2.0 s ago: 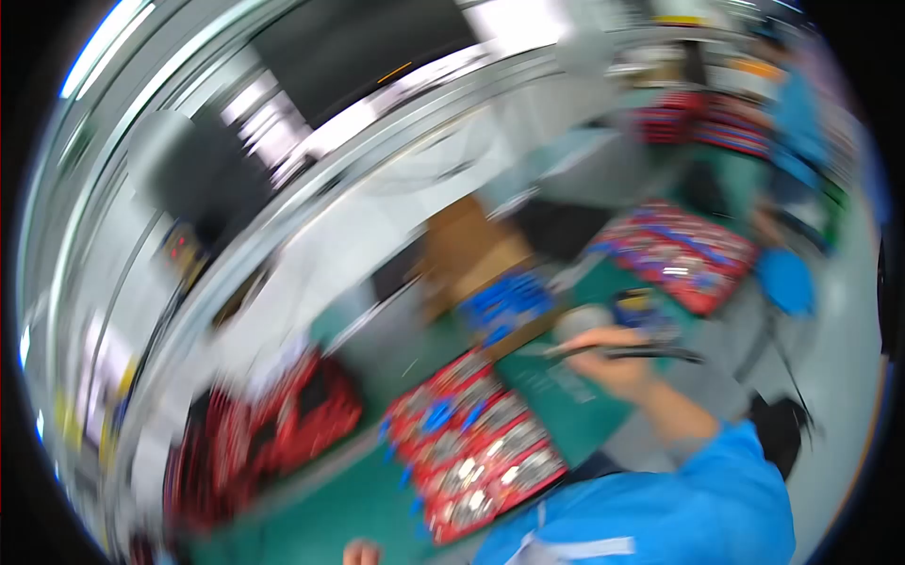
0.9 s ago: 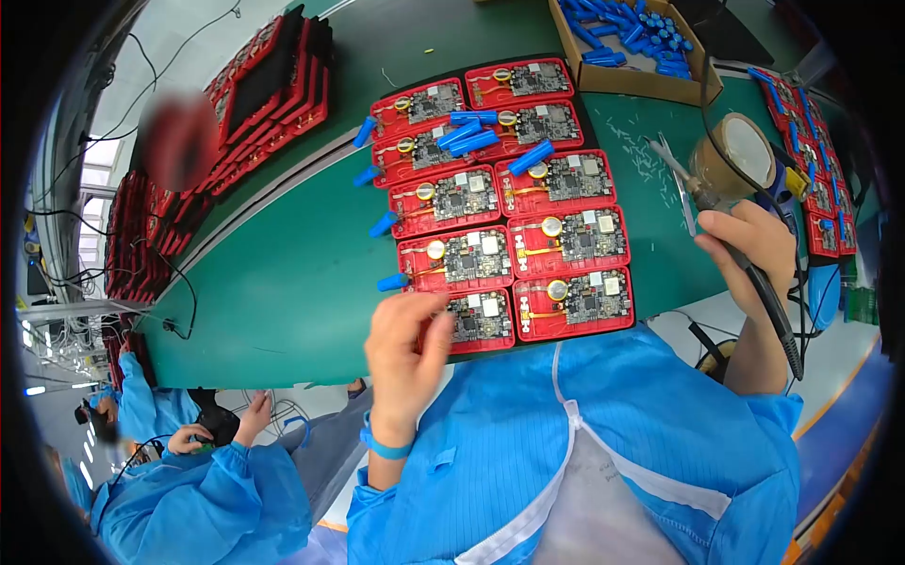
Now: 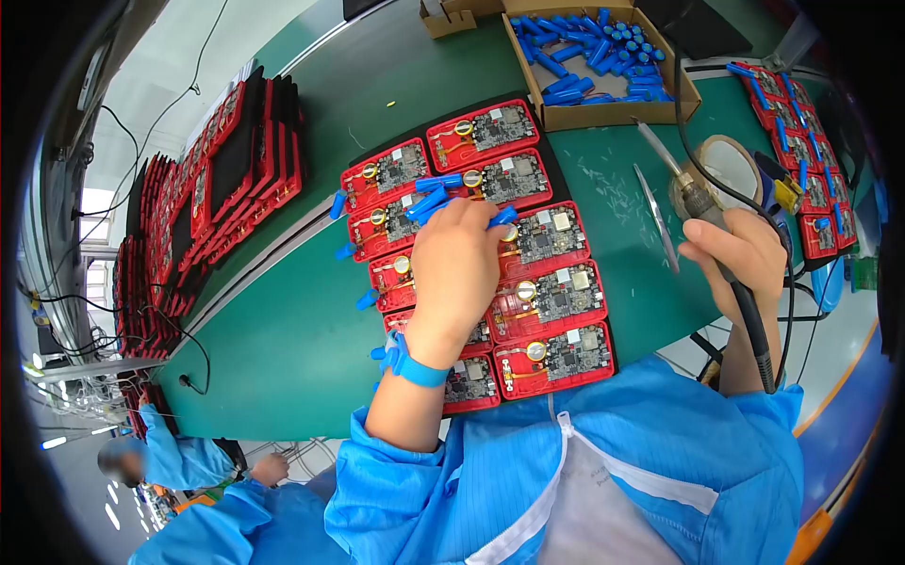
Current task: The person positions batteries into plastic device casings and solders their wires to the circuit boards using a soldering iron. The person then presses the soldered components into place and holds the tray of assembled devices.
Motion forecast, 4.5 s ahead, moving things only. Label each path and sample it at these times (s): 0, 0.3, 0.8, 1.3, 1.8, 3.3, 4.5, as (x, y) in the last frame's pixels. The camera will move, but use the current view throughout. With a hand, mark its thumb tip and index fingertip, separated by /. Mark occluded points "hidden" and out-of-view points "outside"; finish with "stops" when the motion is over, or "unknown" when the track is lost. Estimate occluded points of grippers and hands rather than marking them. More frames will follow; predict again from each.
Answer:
soldering iron: (711, 219) (682, 230) (641, 273) (659, 288) (637, 291) (647, 304) (689, 319)
blue cylindrical battery: (501, 218) (517, 260) (565, 327) (541, 328) (516, 330) hidden (452, 414)
left hand: (498, 225)/(488, 210) (508, 248)/(519, 217) (566, 302)/(586, 278) (576, 326)/(590, 316) (549, 322)/(560, 309) (485, 355)/(494, 353) (462, 432)/(466, 430)
right hand: (680, 244)/(691, 220) (656, 267)/(649, 237) (623, 321)/(614, 303) (597, 302)/(609, 266) (586, 299)/(594, 268) (604, 333)/(616, 319) (621, 373)/(627, 368)

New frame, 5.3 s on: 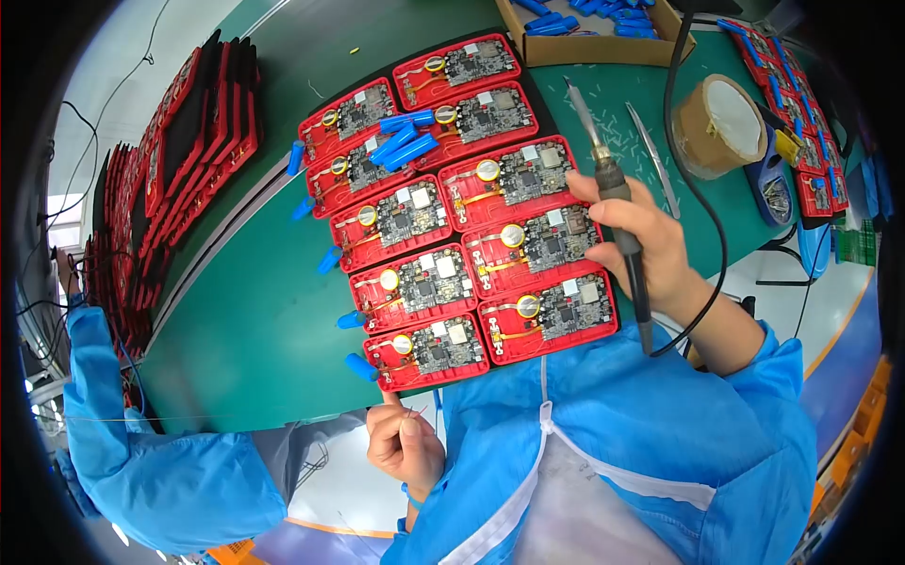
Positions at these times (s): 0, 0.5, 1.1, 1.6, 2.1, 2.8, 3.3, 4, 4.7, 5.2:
soldering iron: (615, 205) (593, 238) (692, 266) (690, 316) (648, 346) (621, 345) (615, 347) (609, 350) stops
blue cylindrical battery: hidden hidden (437, 384) (467, 405) (499, 373) (501, 368) stops
tray of red device casings: (445, 205) (446, 205) (447, 240) stops
left hand: (405, 419)/(415, 423) (383, 406)/(397, 403) (464, 372)/(461, 368) (495, 395)/(491, 395) (518, 360)/(511, 359) (513, 352)/(509, 348) unknown
right hand: (582, 259)/(591, 214) (558, 279)/(571, 240) (688, 344)/(687, 243) (680, 347)/(710, 288) (632, 375)/(654, 332) (603, 381)/(618, 338) (594, 381)/(605, 339) (588, 385)/(597, 342) (582, 382)/(591, 343) (583, 377)/(593, 341)

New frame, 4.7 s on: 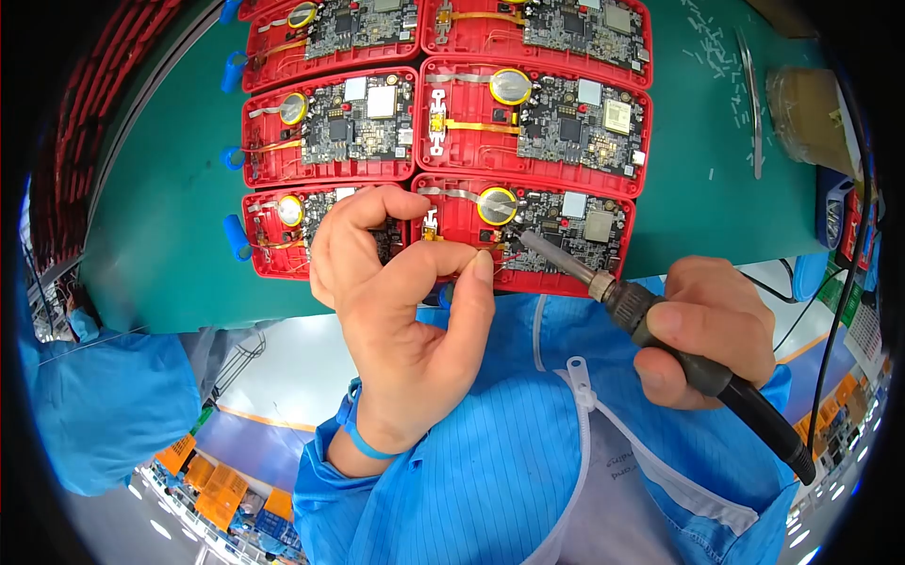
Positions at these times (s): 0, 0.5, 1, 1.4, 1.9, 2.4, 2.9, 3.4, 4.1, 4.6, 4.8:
soldering iron: (662, 329) (664, 326) (684, 330) (709, 327) (723, 319) (701, 333) (670, 344) (666, 343) (676, 350) (761, 340) (823, 328)
blue cylindrical battery: (445, 295) (464, 285) (466, 298) (468, 308) hidden hidden hidden hidden hidden hidden hidden
right hand: (602, 368)/(652, 314) (606, 361)/(656, 312) (636, 394)/(702, 325) (655, 377)/(718, 317) (674, 354)/(734, 296) (644, 374)/(706, 314) (612, 379)/(667, 323) (604, 372)/(664, 320) (613, 379)/(673, 327) (724, 371)/(784, 319) (800, 345)/(843, 314)

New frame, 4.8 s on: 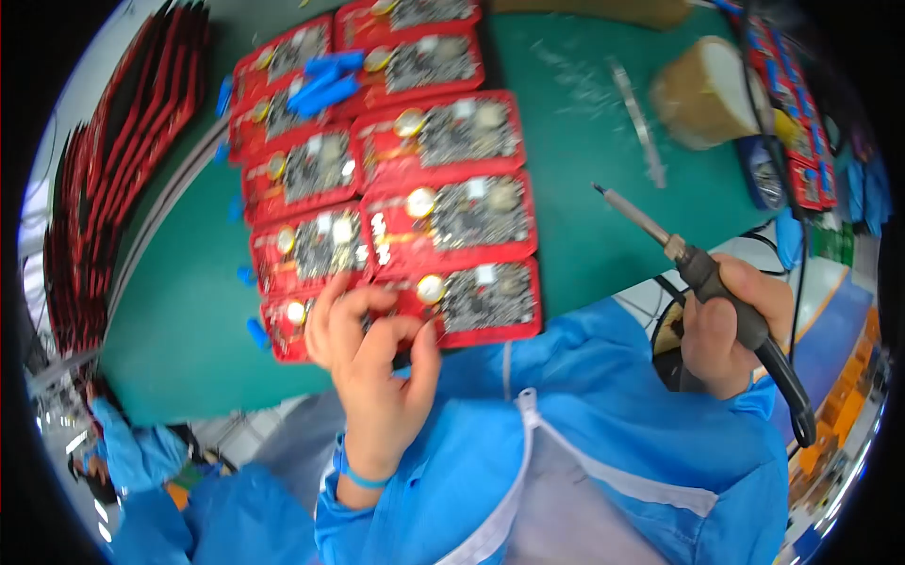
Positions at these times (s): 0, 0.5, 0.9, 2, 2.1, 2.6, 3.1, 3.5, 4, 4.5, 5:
soldering iron: (718, 290) (800, 190) (792, 203) (453, 33) (426, 61) (525, 61) (498, 64) (497, 42) (576, 90) (564, 81) (550, 71)
blue cylindrical battery: (327, 96) (327, 96) (327, 96) (345, 169) (347, 201) hidden hidden hidden hidden (311, 247) (312, 230)
left hand: (420, 332)/(412, 336) (442, 369)/(406, 354) (393, 385)/(391, 379) (271, 175)/(336, 117) (279, 201)/(360, 115) (353, 199)/(381, 196) (337, 190)/(375, 170) (296, 292)/(313, 299) (316, 309)/(340, 293) (327, 236)/(325, 239) (365, 192)/(367, 189)
right hand: (698, 314)/(737, 268) (786, 159)/(793, 151) (789, 193)/(801, 181) (396, 155)/(360, 74) (376, 170)/(341, 101) (388, 113)/(396, 46) (347, 123)/(359, 39) (409, 111)/(407, 17) (481, 107)/(483, 29) (355, 160)/(341, 70) (396, 135)/(434, 30)

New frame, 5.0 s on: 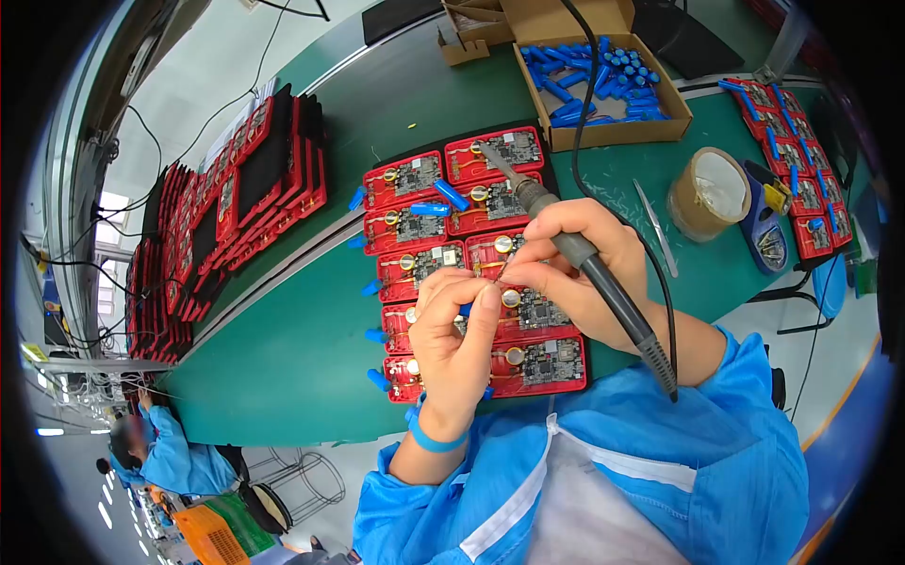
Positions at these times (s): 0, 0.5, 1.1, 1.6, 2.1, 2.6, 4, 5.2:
soldering iron: (573, 247) (560, 274) (614, 317) (606, 322) (598, 327) (589, 332) (570, 298) (598, 267)
blue cylindrical battery: (465, 309) hidden hidden hidden hidden hidden (490, 361) (459, 324)
left hand: (496, 294)/(495, 292) (494, 295)/(499, 302) (534, 326)/(525, 347) unknown
right hand: (515, 274)/(530, 232) (558, 316)/(537, 291) (587, 339)/(594, 308) unknown

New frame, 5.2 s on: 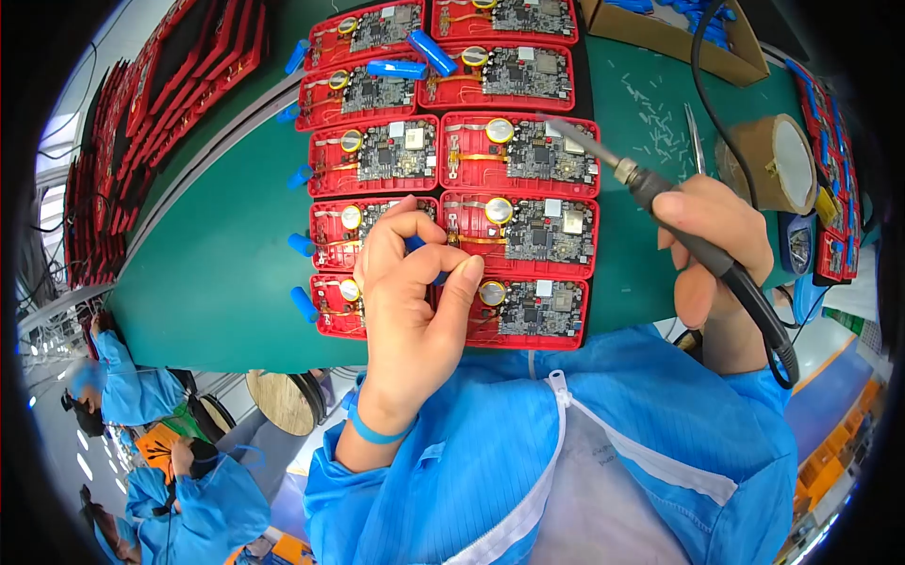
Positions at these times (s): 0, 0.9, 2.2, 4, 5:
soldering iron: (679, 219) (640, 262) (630, 259) (626, 260) (678, 249)
blue cylindrical battery: (417, 246) (425, 244) (423, 243) (425, 242) (436, 243)
left hand: (479, 270)/(470, 272) (484, 254)/(475, 258) (481, 253)/(471, 255) (483, 250)/(471, 250) (479, 257)/(479, 246)
right hand: (661, 329)/(660, 204) (606, 282)/(621, 240) (596, 279)/(610, 229) (593, 275)/(604, 232) (626, 258)/(648, 222)

